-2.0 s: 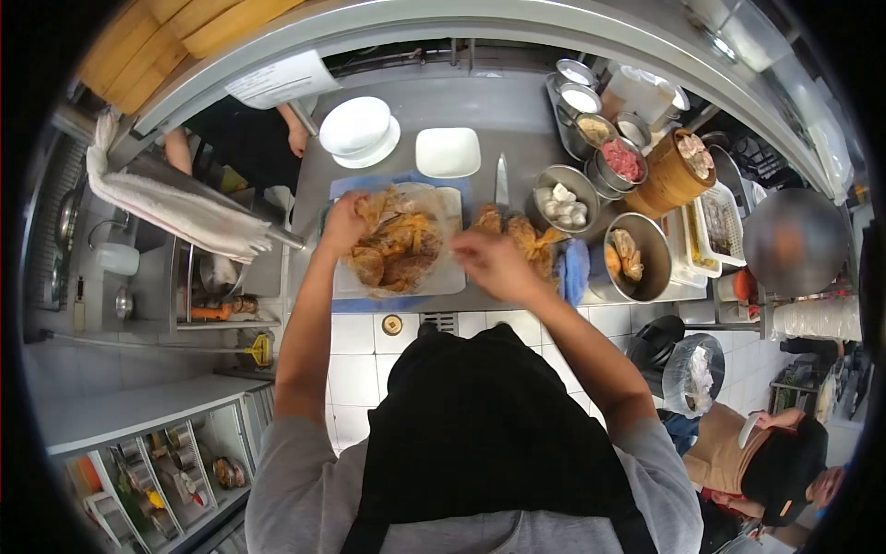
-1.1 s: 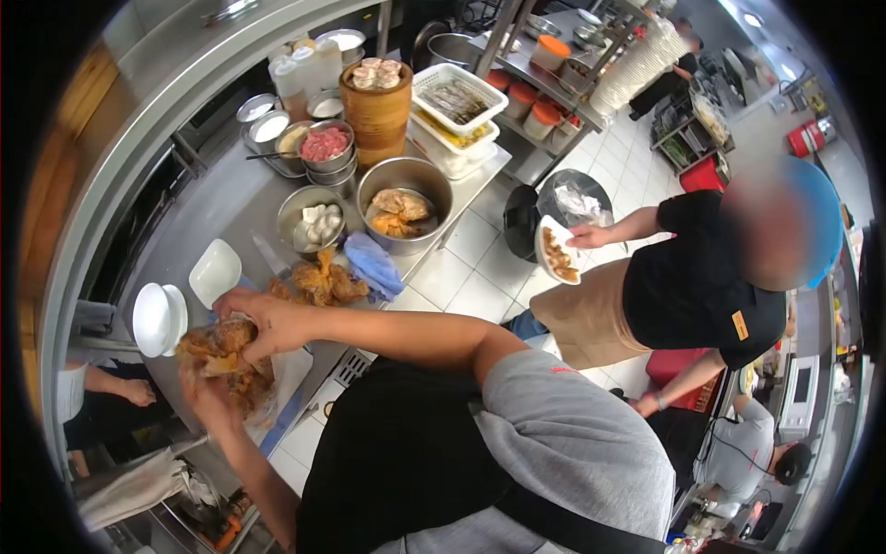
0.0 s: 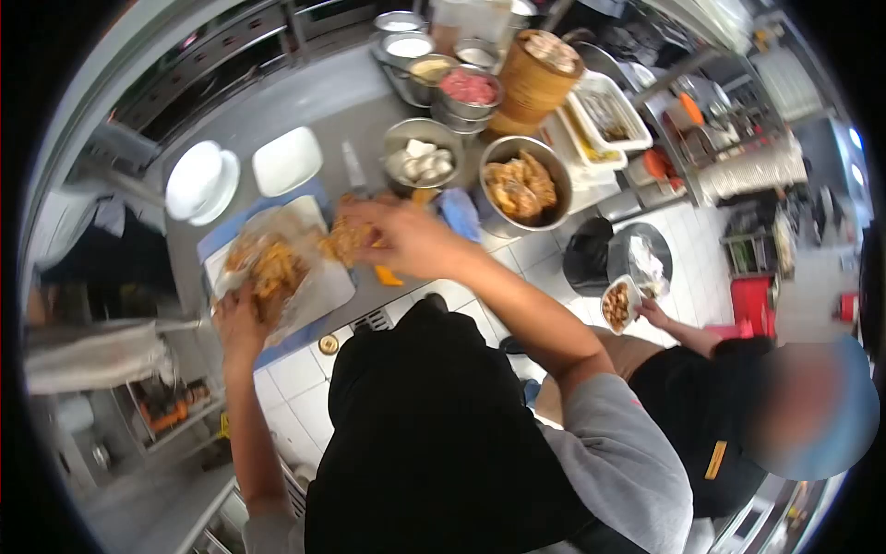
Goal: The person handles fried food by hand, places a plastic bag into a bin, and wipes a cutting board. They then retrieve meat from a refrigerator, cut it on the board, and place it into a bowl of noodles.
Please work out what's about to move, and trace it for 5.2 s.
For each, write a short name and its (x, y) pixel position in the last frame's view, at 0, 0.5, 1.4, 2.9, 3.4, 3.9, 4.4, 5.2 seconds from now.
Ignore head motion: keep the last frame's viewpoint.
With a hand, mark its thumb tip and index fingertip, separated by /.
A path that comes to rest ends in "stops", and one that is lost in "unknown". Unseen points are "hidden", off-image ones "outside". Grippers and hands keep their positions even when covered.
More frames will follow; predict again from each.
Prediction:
clear plastic bag: (274, 266) (272, 279) (272, 279) (272, 279) (272, 279) (265, 278) (281, 291) (272, 268)
fried meat piece: hidden (218, 308) (231, 313) (514, 166) stops
fried meat piece: hidden hidden (249, 258) (544, 190) stops
fried meat piece: hidden hidden (278, 212) (278, 212) (278, 212) (278, 212) (247, 243) (575, 183)
fried meat piece: hidden hidden hidden hidden hidden (267, 288) (271, 322) (202, 288)
left hand: (272, 311)/(248, 277) (221, 313)/(216, 289) (203, 310)/(214, 291) (510, 181)/(511, 172) (483, 194)/(489, 179) (285, 315)/(255, 294) (250, 293)/(252, 291) (214, 268)/(207, 263)
right hand: (367, 240)/(351, 201) (453, 16)/(452, 12) (255, 244)/(246, 232) (547, 188)/(550, 163) (530, 195)/(535, 179) (280, 276)/(254, 258) (260, 261)/(260, 232) (592, 177)/(588, 163)

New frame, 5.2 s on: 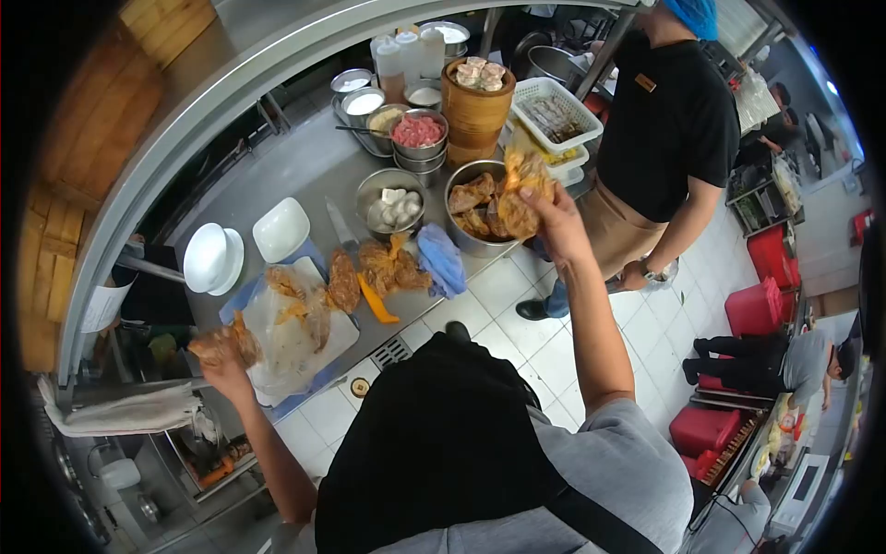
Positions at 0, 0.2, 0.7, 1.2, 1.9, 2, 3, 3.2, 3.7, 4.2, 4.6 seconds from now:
clear plastic bag: (288, 325) (288, 325) (288, 325) (288, 325) (288, 325) (288, 325) (289, 322) (286, 322) (309, 296) (320, 292) (310, 300)
fried meat piece: (522, 194) (528, 157) (534, 137) (492, 194) (478, 185) (480, 183) (491, 192) stops
fried meat piece: (224, 346) (315, 242) (465, 188) (472, 213) (472, 214) hidden hidden hidden hidden hidden hidden
fried meat piece: hidden hidden hidden hidden hidden hidden (293, 329) (272, 340) (245, 346) (273, 284) (270, 315)
fried meat piece: hidden hidden hidden hidden hidden hidden hidden (303, 294) (334, 267) (325, 267) (371, 219)
left hand: (232, 329)/(225, 326) (301, 228)/(295, 214) (464, 206)/(466, 178) (474, 233)/(475, 198) (472, 242)/(469, 227) (471, 236)/(467, 227) (303, 338)/(288, 325) (284, 349)/(275, 335) (248, 343)/(244, 330) (285, 289)/(279, 270) (281, 321)/(275, 309)
right hand: (526, 186)/(527, 172) (528, 156)/(537, 141) (534, 148)/(546, 122) (490, 209)/(496, 180) (479, 206)/(473, 200) (479, 207)/(479, 202) (300, 289)/(288, 280) (309, 293)/(289, 284) (330, 267)/(323, 238) (320, 281)/(307, 252) (370, 227)/(371, 198)

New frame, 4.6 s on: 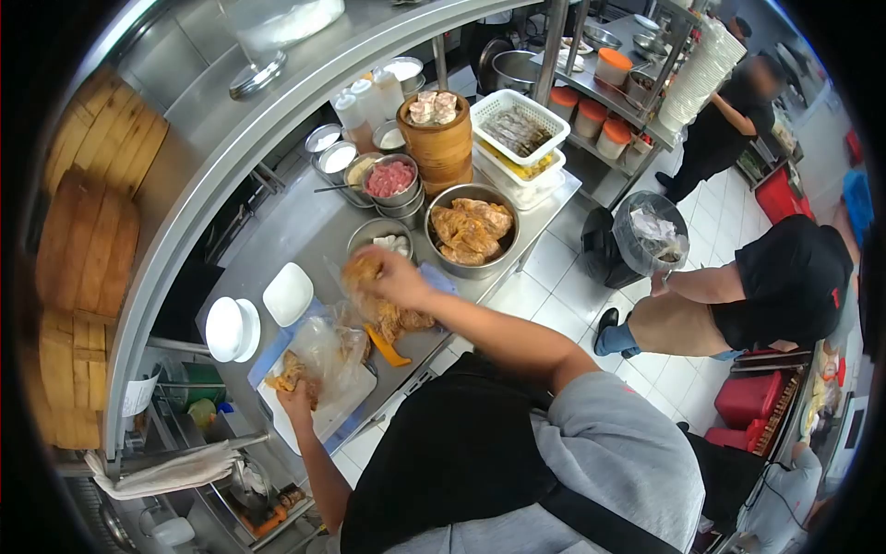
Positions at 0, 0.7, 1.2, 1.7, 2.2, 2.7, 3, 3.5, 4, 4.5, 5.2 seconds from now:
clear plastic bag: (327, 355) (320, 358) (320, 358) (320, 358) (320, 358) (298, 377) (279, 389) (308, 379) (311, 397) (322, 395) (407, 339)
fried meat piece: (292, 374) (401, 232) (486, 232) (489, 237) (490, 233) (498, 232) (498, 232) hidden hidden hidden hidden
fried meat piece: (364, 273) (469, 196) (470, 193) (470, 193) (470, 193) (470, 193) (470, 193) hidden hidden hidden hidden
fried meat piece: hidden hidden hidden hidden hidden (405, 293) (420, 304) (468, 203) (476, 198) stops
fried meat piece: (378, 311) (378, 311) (378, 311) (378, 311) (378, 311) (378, 311) (378, 311) (378, 311) (382, 307) (413, 259) (446, 231)
long fried meat piece: (351, 332) (351, 332) (351, 332) (351, 332) (351, 332) (351, 332) (351, 332) (350, 324) (324, 354) (297, 336) (425, 240)
left hand: (303, 378)/(296, 368) (407, 250)/(394, 223) (478, 239)/(468, 211) (476, 265)/(466, 235) (464, 271)/(458, 247) (330, 367)/(324, 351) (316, 365)/(294, 349) (357, 341)/(338, 321) (313, 370)/(313, 358) (286, 366)/(284, 344) (414, 272)/(410, 249)
right hand: (361, 284)/(356, 256) (495, 194)/(501, 171) (519, 219)/(502, 207) (514, 219)/(500, 222) (507, 220)/(488, 219) (407, 322)/(392, 307) (417, 300)/(416, 289) (486, 217)/(481, 197) (385, 323)/(384, 293) (421, 282)/(419, 255) (435, 259)/(440, 214)

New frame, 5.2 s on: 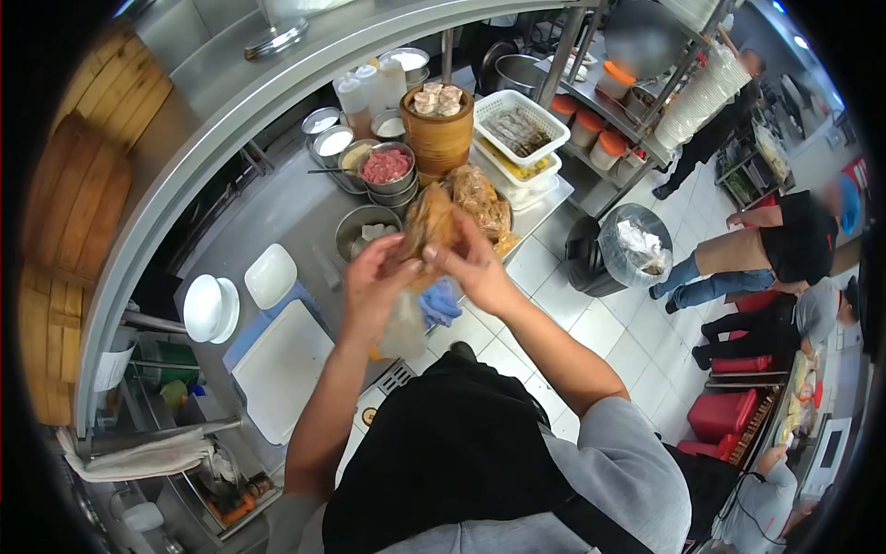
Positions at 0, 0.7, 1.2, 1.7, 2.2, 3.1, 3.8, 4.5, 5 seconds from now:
clear plastic bag: (399, 325) (374, 316) (404, 291) (522, 336) (655, 225) (605, 315) stops
crumpled blue cloth: (440, 303) (440, 303) (440, 303) (440, 303) (440, 303) (416, 284) (459, 367) (397, 288) (397, 288)
fried meat piece: (442, 222) (451, 219) (478, 216) (478, 216) (478, 216) hidden hidden hidden hidden
long fried meat piece: (419, 229) (438, 226) (465, 213) (465, 213) (465, 213) hidden hidden hidden hidden
left hand: (408, 258)/(405, 235) (335, 253)/(332, 234) (424, 305)/(422, 287) (534, 340)/(538, 325) (452, 269)/(434, 256) (352, 396)/(335, 388) (471, 364)/(458, 348) (616, 348)/(616, 334) (579, 337)/(578, 333)
right hand: (433, 245)/(440, 202) (437, 248)/(430, 185) (471, 282)/(471, 264) (548, 344)/(547, 325) (669, 231)/(678, 223) (429, 303)/(411, 288) (511, 380)/(503, 358) (637, 363)/(644, 358) (587, 377)/(587, 377)

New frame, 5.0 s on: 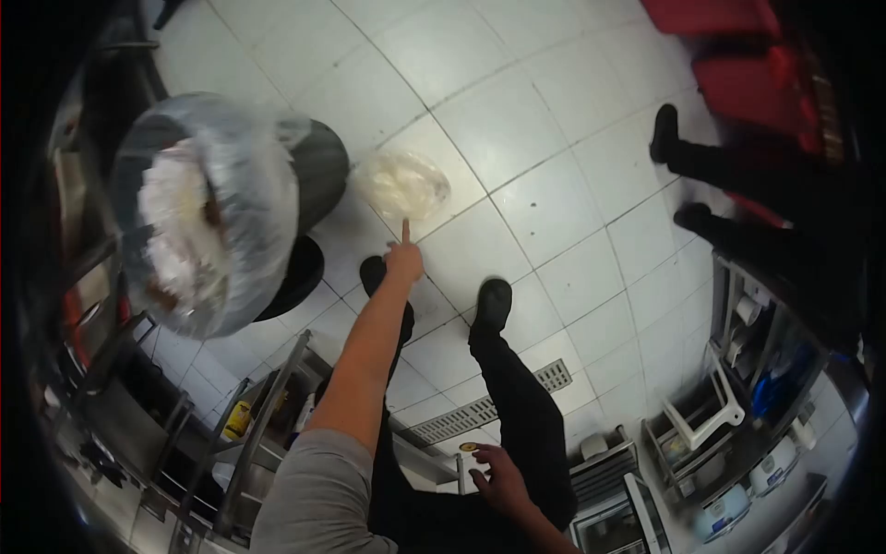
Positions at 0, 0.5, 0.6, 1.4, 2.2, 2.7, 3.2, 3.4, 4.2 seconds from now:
clear plastic bag: (401, 186) (399, 257) (342, 299) (200, 172) (157, 266) (177, 292) (177, 292) hidden hidden
left hand: (415, 262)/(408, 251) (380, 308)/(368, 293) (270, 387)/(255, 371) (318, 432)/(305, 419) (369, 488)/(376, 478) (486, 487)/(484, 482) (475, 548)/(472, 545) (529, 536)/(530, 527) outside
right hand: (475, 471)/(478, 453) (477, 457)/(479, 438) (461, 465)/(462, 445) (244, 229)/(223, 216) (152, 278)/(140, 252) (433, 370)/(405, 309) outside outside outside

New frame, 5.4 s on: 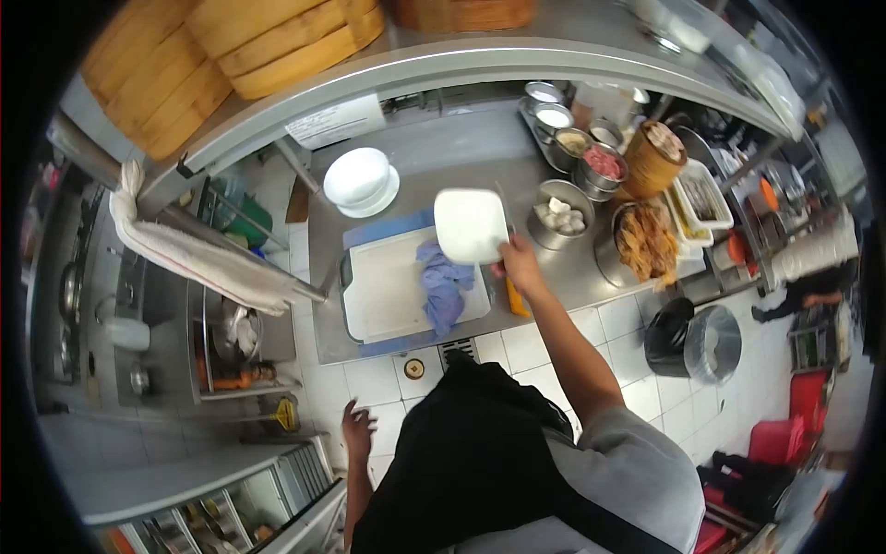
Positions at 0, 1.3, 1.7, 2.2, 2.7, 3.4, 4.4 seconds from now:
crumpled blue cloth: (443, 285) (442, 211) (441, 131) (428, 150) (447, 147) (420, 257) (405, 264)
square white bowl: (471, 226) (587, 353) (576, 329) (579, 345) (585, 346) (559, 283) (473, 243)
left hand: (365, 413)/(356, 399) (440, 191)/(422, 188) (428, 114)/(419, 100) (453, 177)/(449, 161) (457, 172)/(455, 158) (407, 265)/(392, 241) (376, 358)/(379, 353)
right hand: (503, 241)/(498, 241) (615, 363)/(610, 359) (601, 350)/(597, 344) (597, 375)/(593, 368) (607, 376)/(604, 371) (583, 298)/(582, 297) (504, 256)/(500, 258)

